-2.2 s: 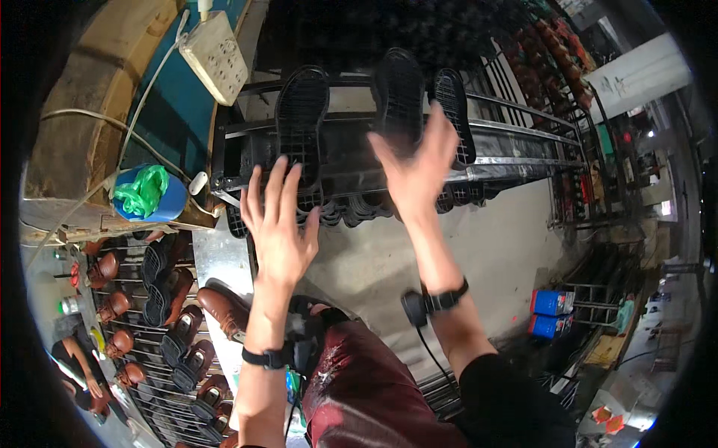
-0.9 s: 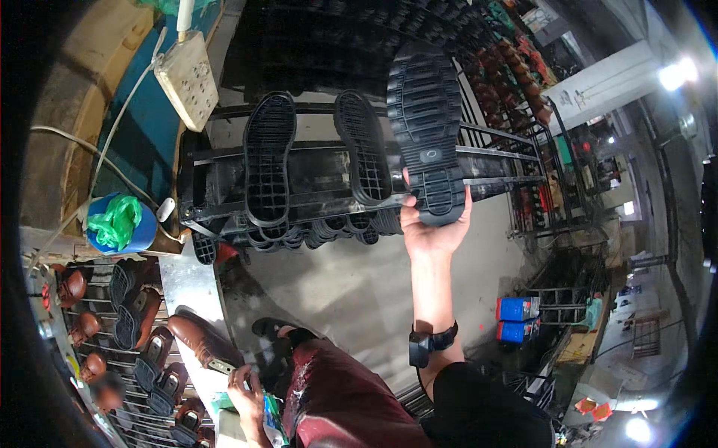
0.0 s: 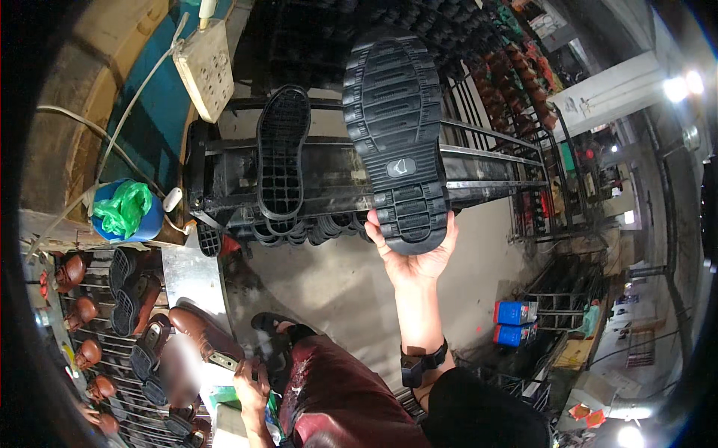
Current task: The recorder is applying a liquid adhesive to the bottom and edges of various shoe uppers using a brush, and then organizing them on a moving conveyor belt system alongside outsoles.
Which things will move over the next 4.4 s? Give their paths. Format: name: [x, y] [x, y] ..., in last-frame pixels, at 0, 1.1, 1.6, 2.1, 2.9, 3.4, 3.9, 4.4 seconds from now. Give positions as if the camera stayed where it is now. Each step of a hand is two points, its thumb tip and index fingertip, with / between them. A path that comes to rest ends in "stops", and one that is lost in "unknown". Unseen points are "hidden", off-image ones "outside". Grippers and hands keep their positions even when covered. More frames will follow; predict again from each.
black rubber outsole: [397, 146] [269, 292] [231, 355] [263, 334] [369, 216] [431, 137] [355, 203] [295, 257]
black rubber outsole: hidden [404, 142] [345, 147] [345, 147] [345, 147] [345, 147] hidden hidden
brown leather shoe upper: [208, 339] [177, 350] [177, 350] [177, 350] [203, 343] [232, 376] [199, 438] outside
left hand: [260, 368]/[256, 362] [292, 368]/[267, 312] [253, 387]/[245, 364] [239, 361]/[206, 363] [229, 352]/[205, 356] [238, 409]/[241, 390] [226, 442]/[208, 420] outside
right hand: [459, 211]/[411, 186] [428, 209]/[433, 184] [308, 271]/[318, 250] [295, 373]/[279, 338] [354, 234]/[362, 228] [422, 189]/[457, 164] [261, 188]/[293, 173] [271, 268]/[284, 261]

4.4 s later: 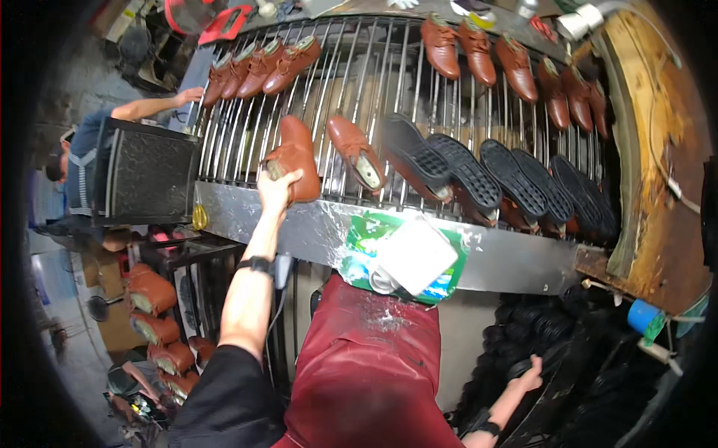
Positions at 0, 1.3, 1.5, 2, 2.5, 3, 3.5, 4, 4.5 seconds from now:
black rubber outsole: [525, 365] hidden hidden [298, 175] stops
brown leather shoe upper: [294, 160] hidden hidden [303, 221] stops
brown leather shoe upper: hidden [217, 355] [217, 355] [206, 362] [276, 265] [270, 260] [273, 291] [301, 291] [301, 293]
white-handled glue brush: hidden hidden hidden hidden [366, 284] [376, 305] [382, 315] [369, 322] [326, 286]
left hand: [300, 173]/[283, 162] [268, 307]/[261, 306] [217, 371]/[206, 378] [194, 357]/[198, 360] [275, 284]/[258, 270] [253, 280]/[252, 260] [259, 304]/[259, 273] [296, 291]/[290, 286] [296, 294]/[290, 293]
right hand: [535, 356]/[530, 362] [254, 256]/[255, 232] [297, 349]/[294, 341] [332, 328]/[333, 328] [374, 298]/[383, 293] [374, 304]/[377, 304] [377, 311]/[382, 313] [368, 321]/[373, 315] [324, 284]/[324, 281]

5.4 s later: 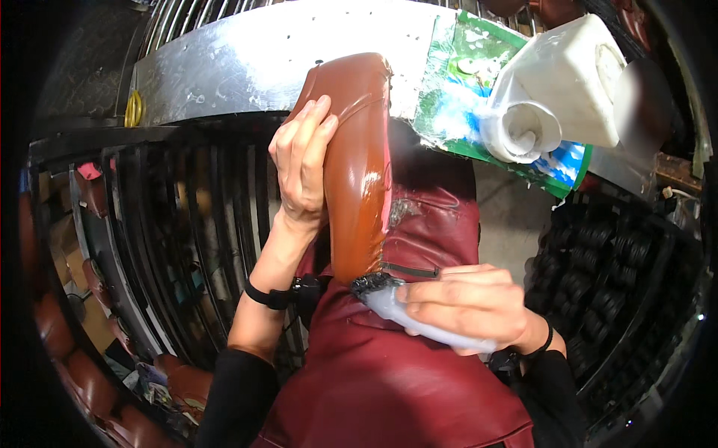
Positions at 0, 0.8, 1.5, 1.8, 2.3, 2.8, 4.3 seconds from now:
brown leather shoe upper: [350, 168] [385, 134] [323, 16] [356, 145] [383, 182] [363, 178] outside
white-handled glue brush: [421, 315] [527, 254] [559, 153] [540, 157] [528, 132] [441, 315] [511, 103]
left hand: [339, 142]/[330, 115] [361, 116]/[350, 38] [311, 97]/[280, 21] [311, 200]/[298, 138] [314, 214]/[332, 161] [303, 156]/[332, 131] outside
right hand: [430, 333]/[422, 302] [502, 307]/[531, 244] [568, 150]/[560, 147] [538, 149]/[532, 149] [557, 121]/[537, 126] [430, 317]/[438, 302] [533, 109]/[511, 111]

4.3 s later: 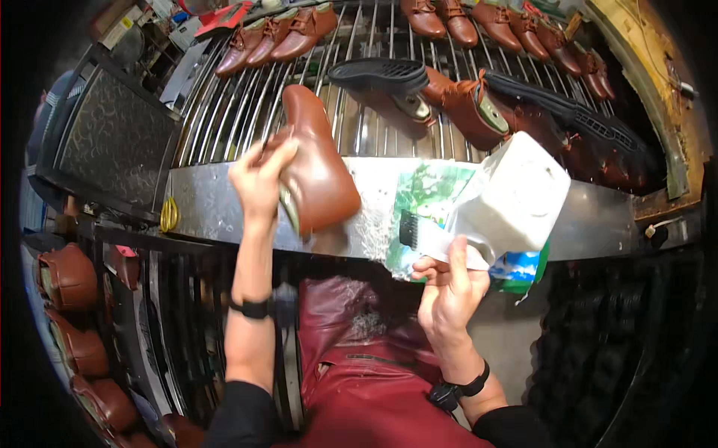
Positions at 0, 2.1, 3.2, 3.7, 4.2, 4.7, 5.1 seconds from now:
brown leather shoe upper: [314, 166] [357, 109] stops
brown leather shoe upper: hidden [335, 296] [332, 296] [343, 294] [347, 233] [302, 189] [349, 289]
white-handled glue brush: [443, 242] [473, 274] [375, 366] [393, 362] [412, 284] [493, 267] [482, 269]
left hand: [289, 146]/[284, 139] [318, 287]/[314, 281] [326, 281]/[319, 274] [331, 273]/[324, 253] [316, 242]/[315, 189] [296, 247]/[271, 186] [315, 317]/[318, 278]
right hand: [461, 242]/[444, 248] [490, 264]/[476, 268] [370, 372]/[364, 366] [388, 365]/[388, 355] [409, 311]/[413, 273] [495, 261]/[495, 255] [505, 258]/[487, 264]

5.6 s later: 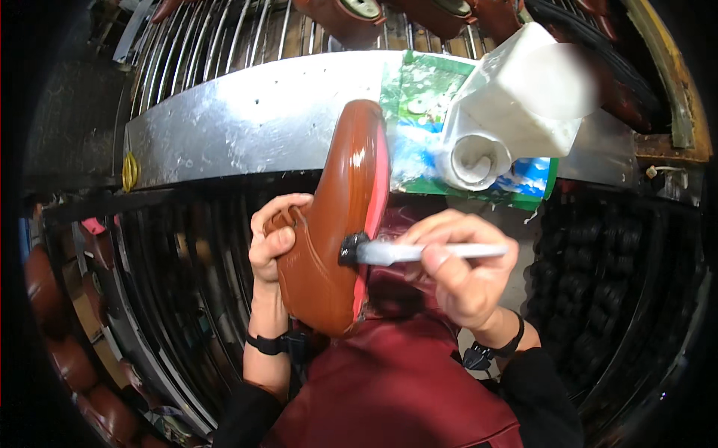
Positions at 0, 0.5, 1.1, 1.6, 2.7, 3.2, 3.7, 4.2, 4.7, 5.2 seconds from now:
brown leather shoe upper: [334, 224] [309, 226] [306, 209] [250, 7] hidden hidden outside stops
brown leather shoe upper: hidden hidden hidden hidden [246, 438] [246, 438] [234, 380] [231, 287] [330, 247] [314, 228]
white-handled glue brush: [421, 251] [404, 304] [439, 164] [479, 149] [545, 55] [540, 25] [504, 177] [503, 178] [487, 179] [375, 185]
left hand: [284, 235]/[307, 196] [272, 194]/[296, 174] [303, 191]/[304, 165] [240, 19]/[226, 21] [348, 350]/[351, 345] [318, 413]/[319, 413] [228, 447]/[220, 442] [201, 330]/[204, 306] [302, 233]/[297, 226] [307, 232]/[301, 228]
right hand: [429, 246]/[419, 247] [397, 311]/[401, 294] [435, 159]/[417, 134] [510, 144]/[486, 153] [539, 45]/[528, 47] [525, 25]/[507, 24] [524, 176]/[512, 163] [496, 175]/[503, 168] [498, 170]/[486, 171] [375, 174]/[372, 173]

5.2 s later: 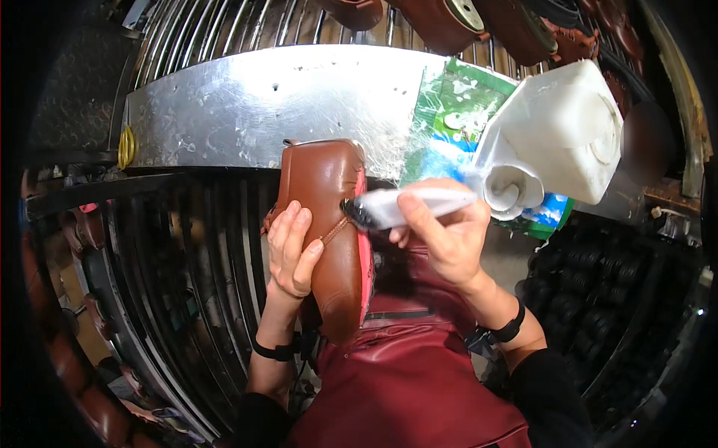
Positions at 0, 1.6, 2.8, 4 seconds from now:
brown leather shoe upper: [325, 235] [354, 226] [364, 229] [341, 235]
white-handled glue brush: [406, 206] [472, 354] [523, 212] [459, 359]
left hand: [318, 240]/[315, 239] [321, 205]/[320, 163] [339, 274]/[324, 209] [297, 212]/[331, 202]
right hand: [408, 195]/[403, 192] [467, 388]/[462, 338] [541, 203]/[521, 203] [448, 373]/[452, 353]

